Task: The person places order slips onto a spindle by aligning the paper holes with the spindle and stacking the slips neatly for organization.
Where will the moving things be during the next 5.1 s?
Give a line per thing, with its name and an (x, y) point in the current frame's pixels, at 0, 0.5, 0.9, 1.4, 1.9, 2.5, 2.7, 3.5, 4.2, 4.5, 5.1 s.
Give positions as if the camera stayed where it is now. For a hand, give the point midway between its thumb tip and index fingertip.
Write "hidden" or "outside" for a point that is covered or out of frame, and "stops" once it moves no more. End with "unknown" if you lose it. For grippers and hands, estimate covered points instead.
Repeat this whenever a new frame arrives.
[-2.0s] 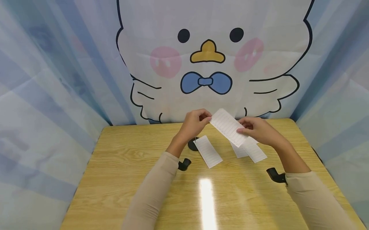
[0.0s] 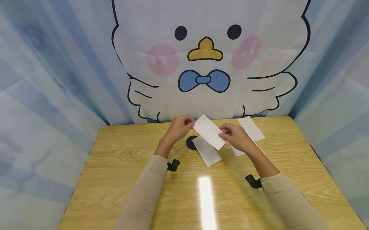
white lined order slip: (210, 132) (210, 133) (210, 135) (209, 140) (207, 144) (206, 148) stops
white lined order slip: (259, 148) (259, 148) (259, 148) (259, 148) (259, 148) (259, 148) (259, 148) (259, 148) (259, 148) (259, 148) (247, 146)
left hand: (196, 124) (196, 125) (197, 126) (196, 129) (195, 134) (195, 137) (195, 137) (193, 136) (194, 141) stops
right hand: (220, 132) (219, 133) (219, 135) (217, 141) (215, 147) (214, 151) (214, 152) (228, 145) (250, 143) (254, 144) (256, 149)

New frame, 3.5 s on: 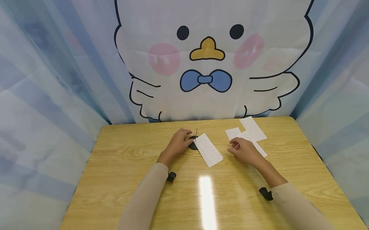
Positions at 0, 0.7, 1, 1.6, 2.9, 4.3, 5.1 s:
white lined order slip: (254, 144) (254, 144) (254, 144) (251, 145) (252, 149) (252, 132) (243, 121)
left hand: (194, 135) (195, 140) (195, 141) (195, 141) (195, 142) (192, 132) (202, 112)
right hand: (229, 145) (252, 143) (256, 144) (258, 149) (258, 148) (261, 127) (249, 115)

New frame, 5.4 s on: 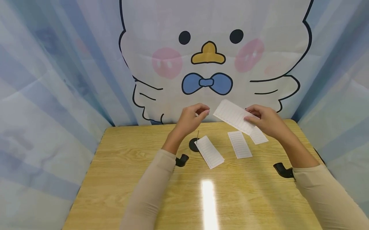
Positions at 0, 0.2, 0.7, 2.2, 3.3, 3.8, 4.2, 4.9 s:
white lined order slip: (235, 117) (233, 117) (228, 121) (215, 134) (215, 136) (213, 140) (211, 145) (209, 151)
left hand: (210, 111) (213, 112) (210, 115) (200, 127) (200, 128) (199, 131) (199, 135) (198, 139)
right hand: (244, 116) (242, 117) (236, 121) (223, 134) (223, 137) (222, 141) (220, 146) (217, 154)

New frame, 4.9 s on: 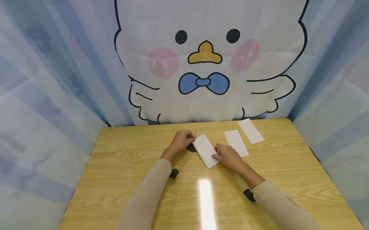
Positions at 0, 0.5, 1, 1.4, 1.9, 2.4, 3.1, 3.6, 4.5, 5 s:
right hand: (214, 154) (214, 156) (219, 152) (232, 144) (247, 134) (255, 131) (256, 134) (256, 135) (260, 132) (259, 130)

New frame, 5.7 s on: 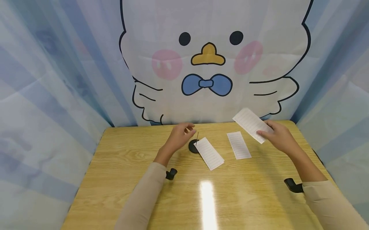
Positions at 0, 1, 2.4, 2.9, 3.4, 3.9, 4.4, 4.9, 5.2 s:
white lined order slip: (253, 125) (234, 128) (217, 135) (216, 136) (215, 138) (213, 142) (211, 146) (210, 149) (209, 151)
left hand: (197, 129) (215, 121) (202, 126) (202, 128) (201, 129) (201, 132) (199, 134) (199, 138) (199, 138)
right hand: (258, 128) (239, 130) (224, 138) (224, 139) (222, 141) (221, 146) (220, 149) (218, 151) (218, 152)

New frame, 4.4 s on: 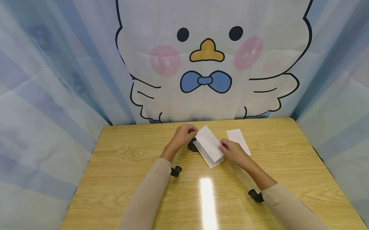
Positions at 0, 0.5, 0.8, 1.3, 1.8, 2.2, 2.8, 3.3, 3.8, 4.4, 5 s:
white lined order slip: (210, 144) (209, 147) (209, 149) (208, 151) stops
left hand: (198, 132) (198, 136) (198, 136) (197, 138) (197, 140) (196, 139) (197, 144) stops
right hand: (219, 147) (217, 149) (217, 150) (218, 151) (217, 153) (223, 150) (241, 143) (244, 146) (245, 146) (246, 145) (249, 142)

